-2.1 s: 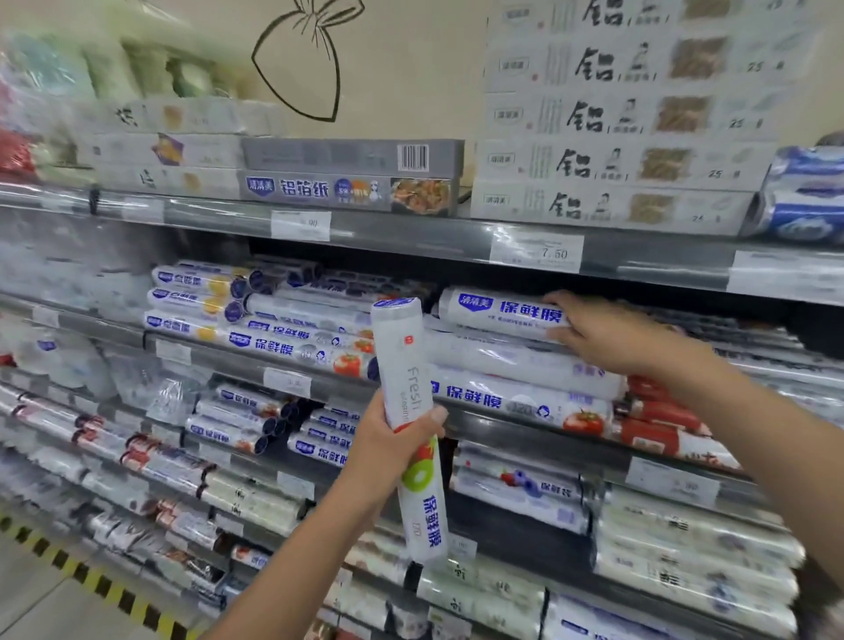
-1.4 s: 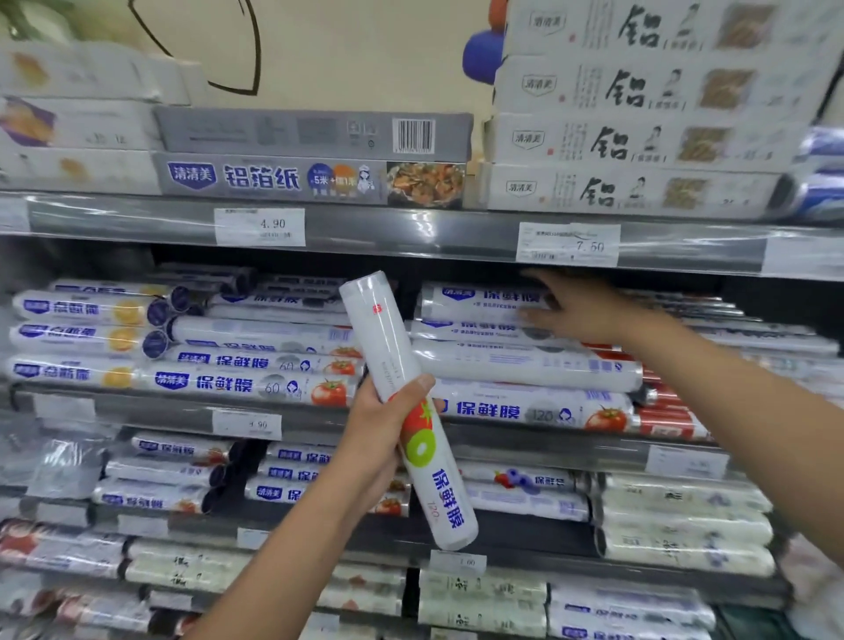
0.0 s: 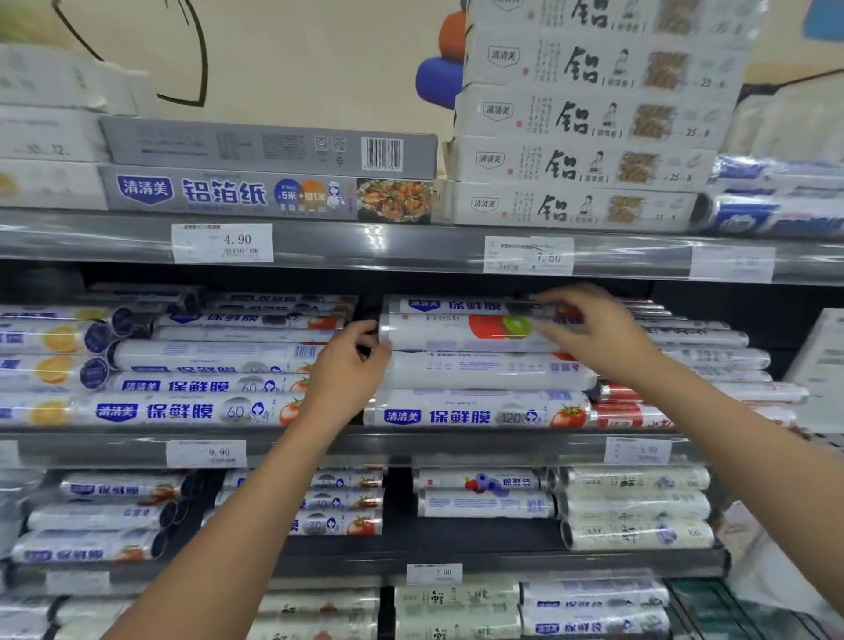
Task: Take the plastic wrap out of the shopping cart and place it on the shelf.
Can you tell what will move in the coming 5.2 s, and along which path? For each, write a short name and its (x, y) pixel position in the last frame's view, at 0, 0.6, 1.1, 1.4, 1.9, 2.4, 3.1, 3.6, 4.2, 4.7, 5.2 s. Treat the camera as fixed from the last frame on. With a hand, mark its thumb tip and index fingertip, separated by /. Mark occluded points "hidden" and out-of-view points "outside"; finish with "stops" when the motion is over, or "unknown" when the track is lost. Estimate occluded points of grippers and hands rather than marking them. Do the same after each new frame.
left hand: (386, 338)/(380, 318) (375, 333)/(376, 321) (358, 326)/(369, 334) (371, 327)/(372, 309) (405, 362)/(372, 324) (401, 362)/(373, 332) (404, 367)/(377, 334) (422, 330)/(403, 282) (429, 329)/(430, 301) (429, 331)/(436, 312) (426, 319)/(413, 282)
right hand: (537, 324)/(539, 300) (594, 324)/(591, 324) (599, 321)/(593, 326) (594, 323)/(584, 315) (531, 336)/(531, 306) (492, 294)/(489, 290) (476, 305)/(470, 297) (505, 368)/(495, 347) (497, 408)/(511, 367) (502, 385)/(504, 352) (519, 344)/(527, 318)

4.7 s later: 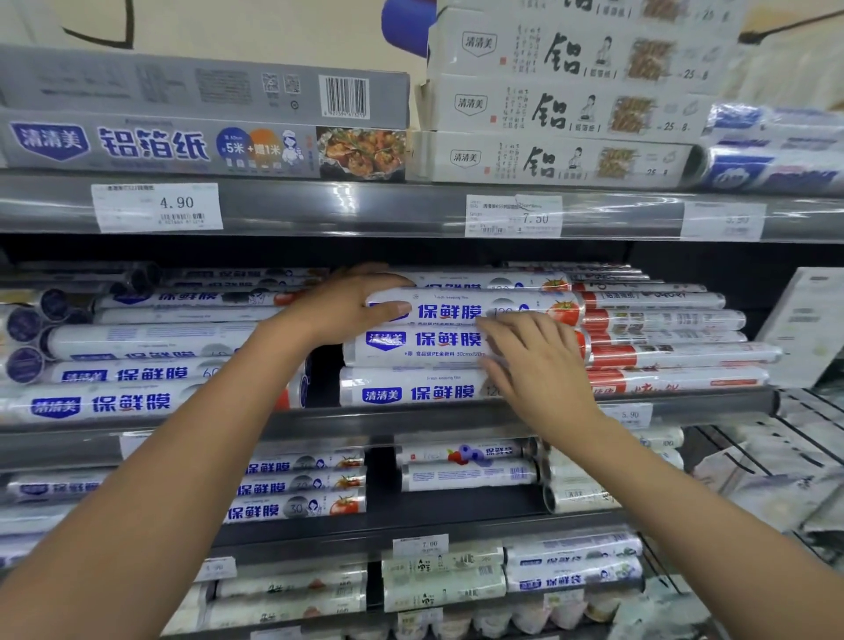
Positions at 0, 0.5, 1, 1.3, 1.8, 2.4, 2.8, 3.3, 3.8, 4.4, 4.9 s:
large white plastic wrap roll with tomato print (120): (475, 281) (475, 281) (462, 276) (459, 275) (456, 279) stops
medium white plastic wrap roll with tomato print (60): (195, 315) (195, 315) (195, 315) (195, 315) (195, 315) (195, 315) (195, 315) (195, 315) (195, 315) (195, 313) (166, 311)
left hand: (406, 303)/(414, 283) (403, 291)/(388, 250) (359, 275)/(360, 276) (359, 267)/(346, 264) (347, 285)/(373, 306) (340, 295)/(351, 305) (350, 303)/(350, 301) (261, 370)/(272, 349) (115, 420)/(131, 379) (124, 392)/(135, 351) (123, 392)/(135, 356)
right hand: (486, 357)/(487, 323) (503, 314)/(511, 286) (554, 267)/(551, 271) (553, 270)/(552, 275) (573, 271)/(563, 270) (511, 295)/(519, 259) (487, 326)/(499, 285) (426, 326)/(425, 290) (206, 354)/(208, 322) (223, 310)/(244, 308) (161, 318)/(202, 309)

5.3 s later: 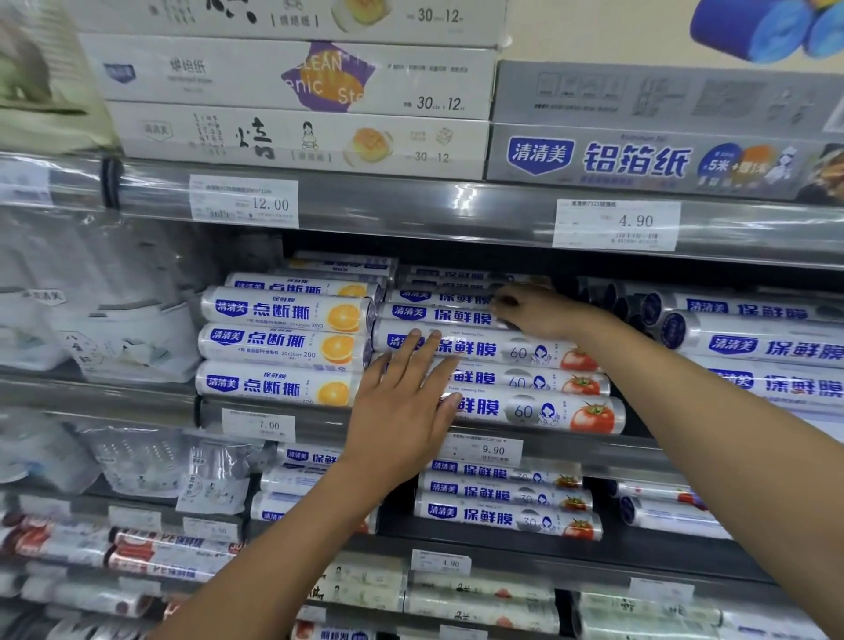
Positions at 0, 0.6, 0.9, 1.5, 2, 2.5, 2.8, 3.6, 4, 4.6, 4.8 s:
short white plastic wrap roll with tomato print: (293, 480) (293, 480) (293, 480) (293, 480) (293, 480) (293, 480) (293, 480) (336, 484) stops
left hand: (451, 391)/(445, 353) (450, 394)/(427, 343) (450, 394)/(428, 346) (450, 395)/(430, 347) (450, 397)/(430, 348) (358, 382)/(348, 331) (308, 400)/(313, 351) (265, 525)/(267, 468) (263, 503)/(273, 460) (275, 521)/(275, 468) (274, 521)/(274, 469)
right hand: (489, 308)/(492, 310) (488, 351)/(474, 326) (480, 325)/(484, 305) (477, 309)/(490, 293) (484, 313)/(492, 303) (478, 315)/(482, 294) (473, 315)/(478, 290) (355, 514)/(373, 481) (357, 499)/(377, 471) (332, 459)/(348, 442) (341, 460)/(351, 439)

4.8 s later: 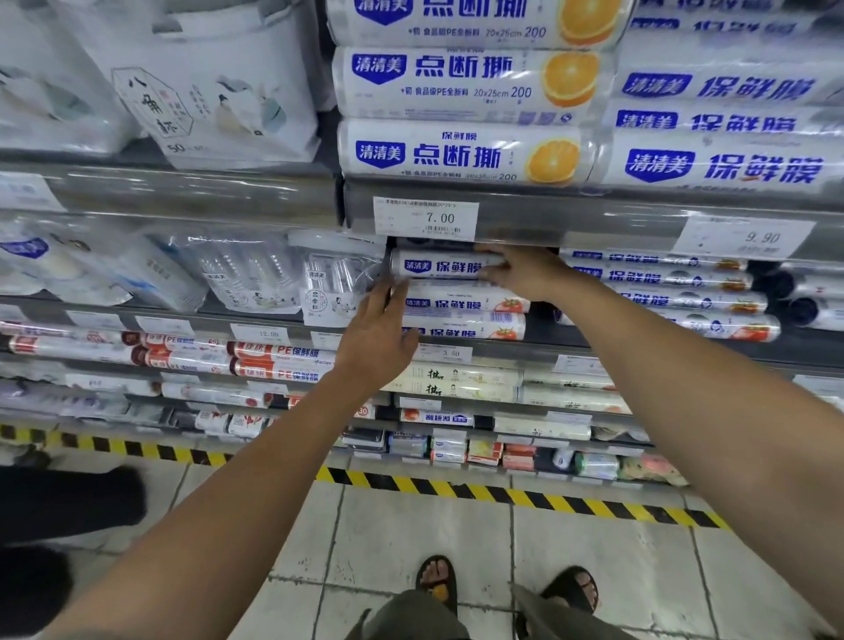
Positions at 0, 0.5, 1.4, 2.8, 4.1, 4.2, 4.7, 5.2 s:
short white plastic wrap roll with tomato print: (462, 297) (454, 299) (464, 298) (466, 296) (461, 296) (459, 295) (460, 265) (460, 265)
short white plastic wrap roll with tomato print: (451, 264) (452, 268) (461, 266) (459, 265) (457, 263) (455, 261) (462, 301) (464, 299)
left hand: (414, 330)/(402, 279) (426, 326)/(394, 272) (427, 327)/(415, 279) (432, 328)/(416, 277) (407, 338)/(400, 288) (405, 334)/(389, 277) (403, 338)/(393, 278) (410, 335)/(390, 274)
right hand: (475, 267)/(477, 245) (496, 272)/(487, 243) (524, 271)/(504, 257) (522, 298)/(535, 252) (518, 273)/(513, 247) (521, 272)/(514, 240) (524, 319)/(520, 287) (516, 321)/(525, 282)

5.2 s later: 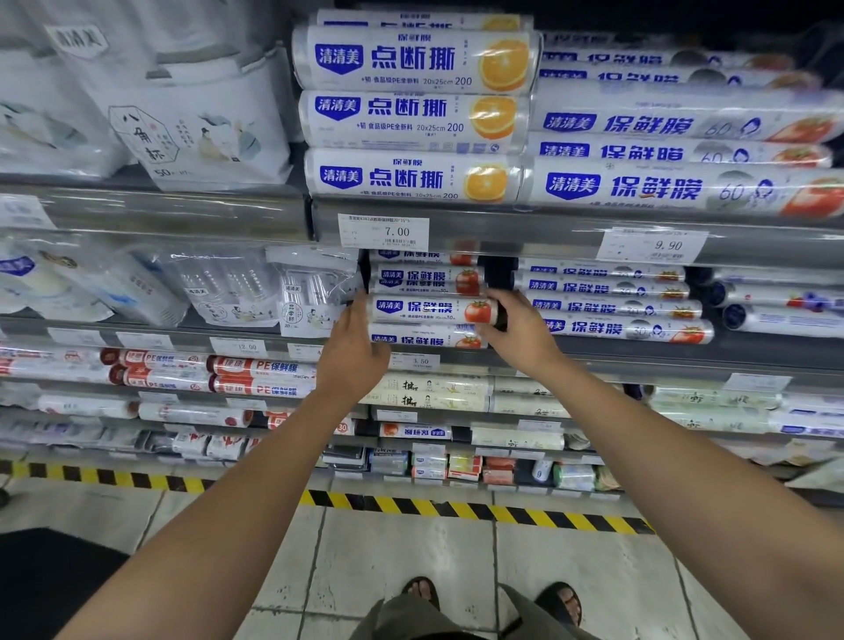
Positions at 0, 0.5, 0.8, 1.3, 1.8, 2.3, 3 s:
left hand: (380, 342)/(360, 286) (382, 344)/(385, 294) (507, 344)/(522, 305) (569, 351)/(552, 309) (563, 319)/(533, 285) (568, 318)/(541, 283) (577, 327)/(562, 289)
right hand: (477, 328)/(485, 293) (499, 314)/(511, 286) (598, 342)/(597, 313) (653, 357)/(641, 324) (666, 319)/(680, 303) (642, 293)/(653, 264) (624, 272)/(627, 247)

